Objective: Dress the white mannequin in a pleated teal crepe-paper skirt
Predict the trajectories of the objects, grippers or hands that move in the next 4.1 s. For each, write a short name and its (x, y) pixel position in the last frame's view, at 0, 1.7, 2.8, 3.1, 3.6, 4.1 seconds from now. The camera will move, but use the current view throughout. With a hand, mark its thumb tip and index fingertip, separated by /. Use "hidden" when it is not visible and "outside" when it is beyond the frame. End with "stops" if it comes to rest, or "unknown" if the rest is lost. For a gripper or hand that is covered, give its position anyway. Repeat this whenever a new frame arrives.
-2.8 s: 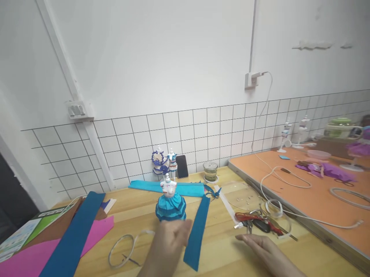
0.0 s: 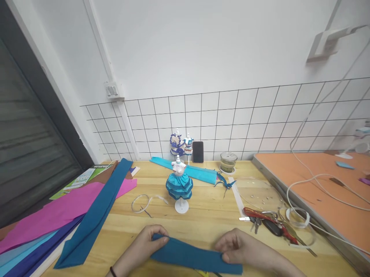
short dark teal crepe-paper strip: (195, 255) (187, 238) (192, 234) stops
right hand: (221, 261)/(213, 254) (216, 241)/(214, 239) (225, 231)/(219, 231) (225, 232)/(219, 231) (223, 226)/(217, 224) (213, 243)/(205, 243)

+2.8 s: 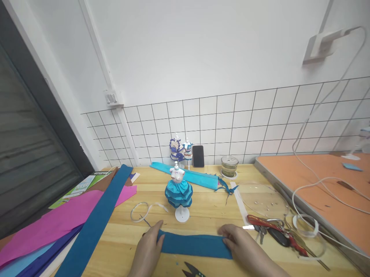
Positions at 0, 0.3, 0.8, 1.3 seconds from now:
left hand: (159, 234)/(162, 222) (165, 236)/(169, 225) (194, 272)/(193, 248) (199, 273)/(193, 252)
right hand: (228, 242)/(222, 241) (228, 243)/(221, 241) (226, 236)/(220, 233) (216, 255)/(207, 255)

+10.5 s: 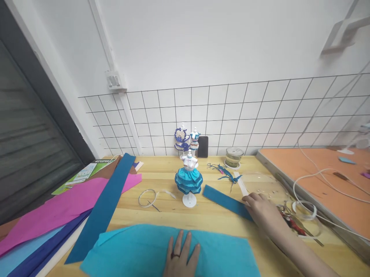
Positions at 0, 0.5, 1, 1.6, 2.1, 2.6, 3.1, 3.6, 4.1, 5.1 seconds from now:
wide turquoise crepe-paper sheet: (173, 252) (182, 250) (180, 248) (181, 245) (182, 246) (181, 248) (180, 242) (180, 243) stops
left hand: (205, 272)/(198, 246) (185, 267)/(180, 235) (123, 243)/(120, 223) (162, 248)/(161, 224) (163, 254)/(163, 226) (165, 252)/(163, 225) (166, 257)/(161, 225) (166, 256)/(159, 225) (135, 242)/(127, 224) (165, 241)/(161, 221)

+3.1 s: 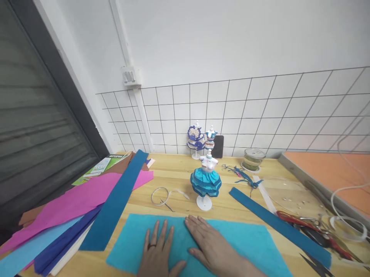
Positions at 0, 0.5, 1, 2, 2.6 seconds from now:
left hand: (181, 260)/(175, 226) (180, 259)/(172, 225) (148, 240)/(141, 220) (179, 243)/(174, 221) (180, 243)/(174, 221)
right hand: (191, 253)/(184, 223) (188, 269)/(181, 234) (187, 269)/(181, 233) (237, 258)/(225, 225) (257, 256)/(247, 227)

